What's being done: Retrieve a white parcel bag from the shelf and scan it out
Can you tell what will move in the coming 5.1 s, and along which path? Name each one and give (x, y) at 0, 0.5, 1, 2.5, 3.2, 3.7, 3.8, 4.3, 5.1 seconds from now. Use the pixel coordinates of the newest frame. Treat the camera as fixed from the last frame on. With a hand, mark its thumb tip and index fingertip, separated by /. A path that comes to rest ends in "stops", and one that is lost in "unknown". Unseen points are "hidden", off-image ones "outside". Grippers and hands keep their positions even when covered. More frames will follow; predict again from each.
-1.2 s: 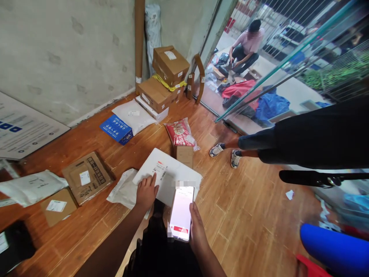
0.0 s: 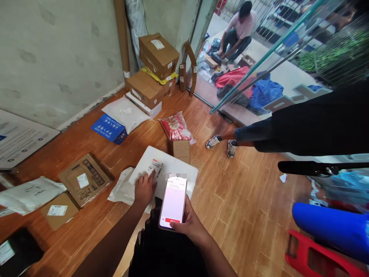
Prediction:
smartphone with lit screen: (174, 203) (174, 204) (173, 205) (176, 213) (184, 217) (186, 219) (187, 219) (189, 222) (230, 253)
left hand: (154, 182)/(154, 171) (155, 181)/(152, 172) (155, 181)/(156, 172) (171, 183)/(174, 191) (188, 196)/(186, 189) (183, 184)/(185, 192) (184, 185)/(185, 192) (189, 191)/(187, 196) outside/(207, 213)
right hand: (171, 224)/(176, 191) (172, 226)/(176, 193) (172, 229)/(175, 193) (175, 250)/(179, 200) (181, 255)/(185, 203) (184, 257)/(188, 203) (185, 256)/(188, 204) (188, 260)/(190, 206) outside/(236, 233)

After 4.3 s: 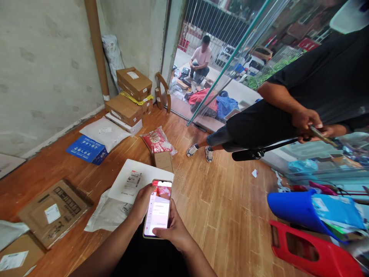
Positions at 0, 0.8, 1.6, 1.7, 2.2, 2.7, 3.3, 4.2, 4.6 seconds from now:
smartphone with lit screen: (158, 209) (185, 222) (201, 235) (200, 237) (198, 237) (206, 249) (198, 242) (194, 241) (193, 234)
left hand: (157, 185)/(158, 191) (179, 240)/(173, 201) (201, 247)/(182, 208) (200, 250)/(182, 208) (196, 249)/(179, 207) (200, 256)/(190, 213) (189, 249)/(174, 204) (192, 251)/(186, 214) (191, 247)/(181, 207)
right hand: (154, 235)/(160, 198) (199, 229)/(188, 206) (217, 234)/(203, 222) (213, 241)/(202, 222) (210, 250)/(202, 223) (233, 232)/(211, 238) (223, 232)/(206, 234) outside/(213, 266) outside/(214, 257)

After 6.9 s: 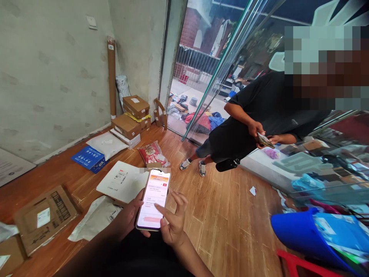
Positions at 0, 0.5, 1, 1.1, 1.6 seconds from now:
right hand: (164, 218)/(156, 204) (166, 215)/(157, 200) (165, 216)/(156, 201) (167, 213)/(159, 195) (165, 216)/(157, 197)

